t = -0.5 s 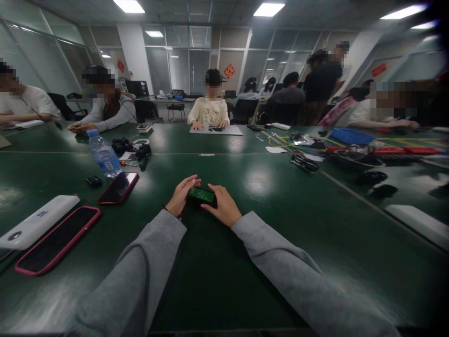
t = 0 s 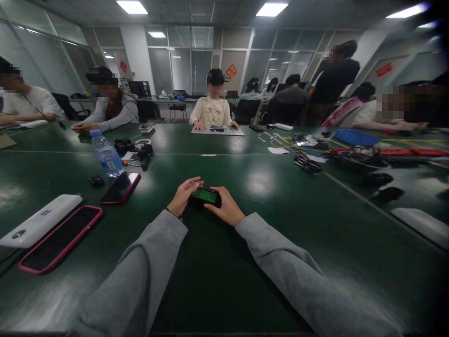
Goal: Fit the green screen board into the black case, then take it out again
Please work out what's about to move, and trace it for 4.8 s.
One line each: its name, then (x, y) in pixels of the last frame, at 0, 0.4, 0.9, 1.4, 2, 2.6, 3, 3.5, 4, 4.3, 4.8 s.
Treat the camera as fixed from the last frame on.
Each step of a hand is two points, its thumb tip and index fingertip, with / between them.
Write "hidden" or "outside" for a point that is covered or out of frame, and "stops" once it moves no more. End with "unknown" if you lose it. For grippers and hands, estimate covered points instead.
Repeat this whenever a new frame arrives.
green circuit board with small screen: (206, 196) (210, 192) (210, 191) (206, 191) (205, 186) (207, 185) (207, 187) stops
black plastic case: (208, 198) (211, 193) (211, 192) (207, 190) (205, 186) (206, 184) (206, 186) (208, 189) stops
left hand: (199, 184)/(201, 178) (202, 185)/(200, 176) (203, 185)/(203, 179) (200, 183)/(200, 177) (207, 190)/(202, 178) (209, 193)/(201, 172) (209, 193)/(200, 171) (209, 195)/(205, 172) (209, 195)/(206, 173) (209, 195)/(205, 173) (204, 187)/(204, 175)
right hand: (207, 206)/(211, 189) (210, 201)/(213, 189) (210, 199)/(213, 187) (213, 194)/(212, 187) stops

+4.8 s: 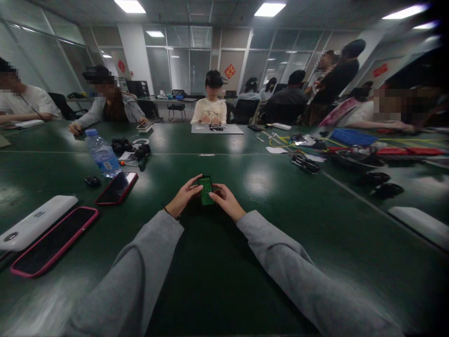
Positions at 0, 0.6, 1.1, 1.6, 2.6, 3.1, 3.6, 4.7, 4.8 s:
green circuit board with small screen: (206, 190) (204, 189) (202, 187) (203, 189) (197, 188) (200, 191) (200, 192) (194, 188) (194, 189)
left hand: (202, 187)/(202, 175) (200, 186)/(200, 176) (198, 182)/(196, 176) (200, 183)/(197, 178) (183, 178)/(203, 180) (191, 178)/(211, 181) (194, 180)/(211, 186) (183, 179)/(205, 182) (182, 179)/(202, 180)
right hand: (211, 194)/(211, 186) (209, 197)/(211, 185) (206, 199)/(212, 183) (206, 200)/(209, 184) (200, 208)/(204, 186) (200, 206)/(203, 189) (201, 206)/(204, 189) (210, 197)/(217, 178) (216, 193)/(219, 176)

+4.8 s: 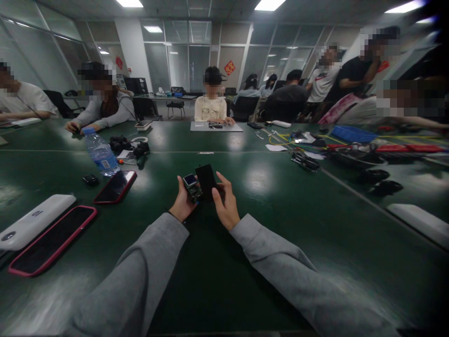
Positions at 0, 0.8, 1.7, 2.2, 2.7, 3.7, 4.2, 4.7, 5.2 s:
green circuit board with small screen: (193, 187) (199, 191) (197, 190) (195, 189) (197, 189) (212, 187) (217, 184) (216, 184) (216, 192)
black plastic case: (207, 181) hidden (221, 179) (333, 185) (335, 187) (344, 191) stops
left hand: (181, 177)/(201, 178) (185, 176)/(203, 177) (184, 176)/(202, 176) (185, 175)/(202, 175) (185, 175)/(203, 176) (131, 178)/(114, 176) (186, 180)/(176, 169) (212, 186)/(208, 180) (209, 185)/(211, 185)

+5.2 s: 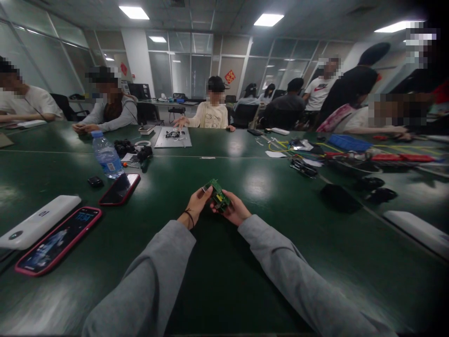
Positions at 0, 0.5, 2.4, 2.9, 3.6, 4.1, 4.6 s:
green circuit board with small screen: (219, 196) (214, 191) hidden (345, 192) (232, 185) (211, 201) (209, 202)
black plastic case: (340, 198) (340, 198) (340, 198) (331, 192) (235, 187) (212, 204) (211, 204)
left hand: (212, 188)/(214, 189) (209, 186)/(211, 187) (205, 184)/(213, 189) (205, 184)/(213, 189) (203, 184)/(205, 183) (207, 191)/(204, 182) (205, 191)/(205, 182)
right hand: (222, 189)/(212, 194) (215, 195)/(214, 194) unknown

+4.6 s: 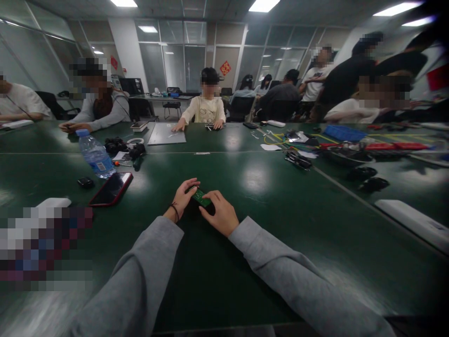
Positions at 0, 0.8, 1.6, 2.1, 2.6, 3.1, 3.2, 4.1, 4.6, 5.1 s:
green circuit board with small screen: (201, 198) (201, 198) (205, 186) (204, 188) (207, 190) (207, 190) (207, 190) (207, 192) (206, 192) (205, 188)
black plastic case: (202, 201) (201, 201) (206, 188) (205, 190) (207, 189) (207, 189) (207, 189) (207, 191) (207, 191) (205, 187)
left hand: (197, 188)/(198, 179) (196, 190)/(198, 180) (207, 191)/(200, 182) (206, 193)/(198, 180) (208, 195)/(199, 176) (208, 196)/(200, 176) (208, 195)/(201, 176) (206, 192)/(202, 178) (205, 188)/(201, 181) (201, 186)/(199, 179)
right hand: (203, 208)/(203, 198) (201, 210)/(203, 200) (209, 200)/(210, 189) (204, 203)/(210, 186) (212, 193)/(212, 188) (212, 194)/(214, 187) (212, 193)/(215, 187) (212, 194)/(216, 188) (211, 195)/(214, 189) (208, 199)/(212, 183)

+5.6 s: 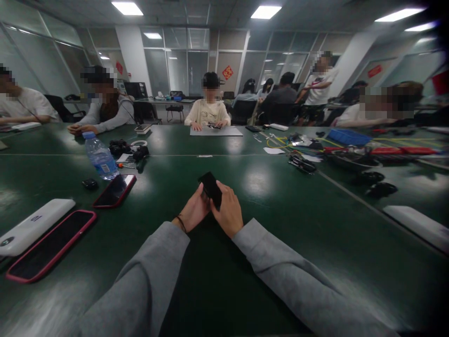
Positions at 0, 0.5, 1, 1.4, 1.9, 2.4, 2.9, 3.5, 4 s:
black plastic case: (210, 189) (201, 198) (200, 197) (201, 200) (205, 199) (207, 199) (216, 187) (220, 188) (219, 191)
left hand: (202, 185)/(215, 185) (185, 184)/(209, 187) (191, 183)/(211, 185) (192, 182)/(211, 186) (193, 185)/(213, 192) (188, 184)/(208, 188) (183, 185)/(202, 184) (186, 184)/(205, 185) (186, 184)/(205, 185)
right hand: (214, 201)/(218, 182) (203, 213)/(205, 190) (198, 219)/(198, 196) (200, 216)/(200, 195) (203, 214)/(210, 190) (205, 211)/(211, 191) (224, 195)/(225, 179) (218, 193)/(222, 185) (216, 202)/(222, 187)

